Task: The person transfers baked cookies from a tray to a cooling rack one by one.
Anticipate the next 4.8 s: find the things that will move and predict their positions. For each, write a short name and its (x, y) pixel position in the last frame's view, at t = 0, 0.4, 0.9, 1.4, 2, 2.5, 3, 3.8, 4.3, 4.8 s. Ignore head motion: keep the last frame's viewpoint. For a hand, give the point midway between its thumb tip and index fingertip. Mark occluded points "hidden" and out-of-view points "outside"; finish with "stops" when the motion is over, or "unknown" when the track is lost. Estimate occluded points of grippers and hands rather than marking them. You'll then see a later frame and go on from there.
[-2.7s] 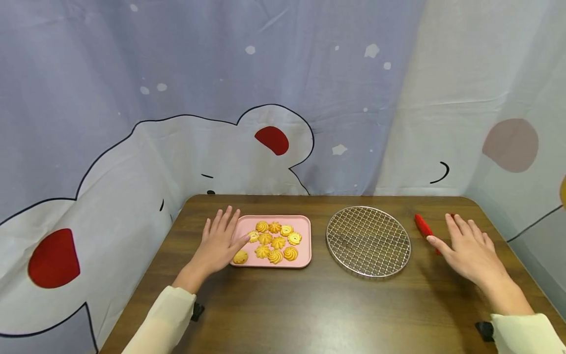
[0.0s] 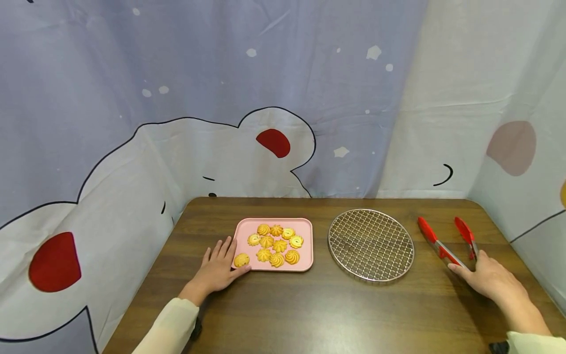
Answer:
red and steel tongs: (461, 252) (461, 251) (455, 248) (442, 239) (427, 240) (412, 245) (390, 248) (364, 250) (353, 250) (343, 250)
right hand: (458, 260) (457, 261) (458, 260) (454, 248) (436, 244) (409, 246) (388, 250) (364, 250) (351, 249) (341, 249)

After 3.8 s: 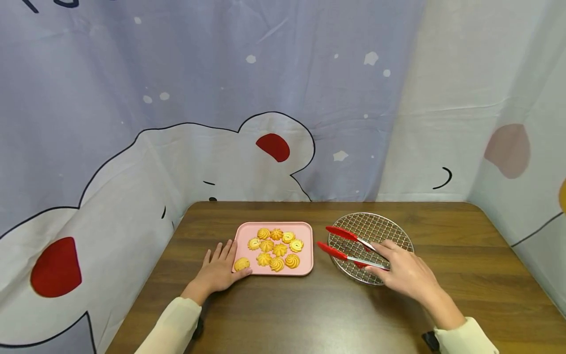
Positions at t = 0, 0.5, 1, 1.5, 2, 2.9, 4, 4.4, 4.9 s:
red and steel tongs: (361, 253) (349, 252) (341, 253) (334, 250) (330, 248) (328, 246) (343, 241) (354, 240) (373, 241)
pale yellow flower cookie: (296, 245) (296, 245) (296, 245) (296, 245) (296, 245) (297, 243) (311, 234) (322, 230) (340, 230)
right hand: (364, 254) (351, 253) (341, 252) (335, 249) (330, 248) (328, 246) (346, 242) (358, 242) (375, 243)

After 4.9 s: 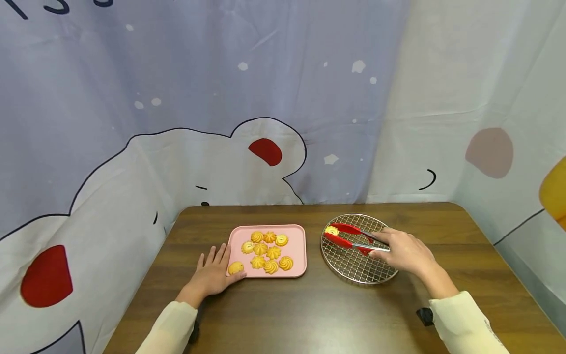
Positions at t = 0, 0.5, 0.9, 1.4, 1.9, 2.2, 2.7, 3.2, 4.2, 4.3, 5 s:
red and steel tongs: (363, 241) (373, 238) (377, 237) (378, 236) (378, 236) (376, 236) (362, 245) (350, 252) (328, 258) (326, 260) (318, 261)
pale yellow flower cookie: (332, 231) (343, 227) (348, 224) stops
right hand: (365, 243) (375, 239) (378, 238) (379, 236) (379, 237) (378, 237) (363, 243) (351, 252) (331, 258) (329, 259) (321, 261)

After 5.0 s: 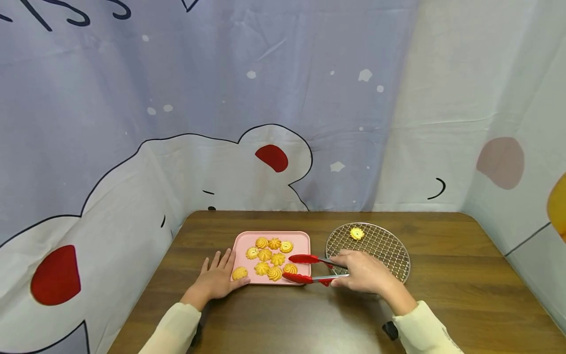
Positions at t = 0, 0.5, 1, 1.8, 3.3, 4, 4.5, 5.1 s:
red and steel tongs: (323, 269) (322, 270) (322, 269) (330, 265) (363, 256) (371, 254) (370, 253) (358, 251)
golden swirl cookie: (290, 269) (291, 268) (290, 268) (298, 260) (334, 245) (343, 239) stops
right hand: (326, 269) (325, 269) (324, 270) (333, 266) (367, 258) (373, 256) (373, 256) (359, 253)

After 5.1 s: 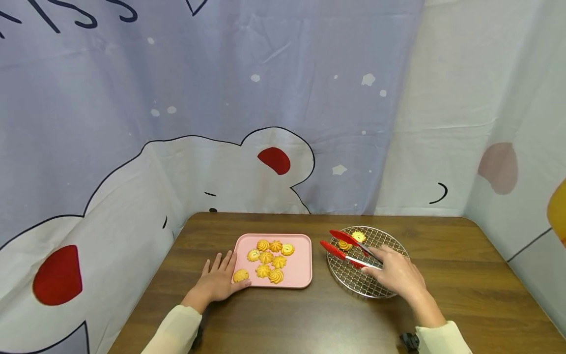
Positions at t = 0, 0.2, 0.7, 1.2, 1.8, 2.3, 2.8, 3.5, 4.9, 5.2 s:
red and steel tongs: (359, 255) (353, 255) (341, 256) (330, 256) (320, 257) (316, 256) (315, 257) (317, 258) (341, 259) (350, 257)
pale yellow flower cookie: (287, 249) (287, 249) (287, 249) (287, 249) (287, 249) (287, 249) (288, 249) (288, 248) (312, 244) (321, 242)
right hand: (361, 256) (355, 256) (343, 256) (332, 257) (321, 257) (318, 258) (317, 258) (319, 259) (345, 260) (354, 260)

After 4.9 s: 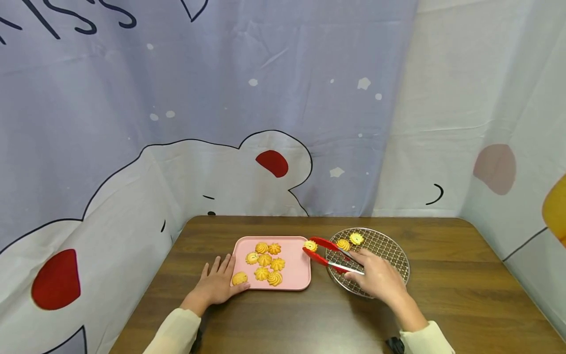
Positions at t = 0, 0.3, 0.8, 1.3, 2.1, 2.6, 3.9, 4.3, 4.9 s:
red and steel tongs: (340, 261) (348, 258) (363, 256) (377, 257) (395, 260) (401, 260) (400, 256) (395, 254) (375, 254)
pale yellow flower cookie: (310, 246) (319, 244) (333, 240) (347, 240) (366, 241) (373, 242) stops
right hand: (343, 261) (352, 261) (367, 261) (379, 263) (396, 265) (403, 265) (400, 259) (396, 258) (375, 257)

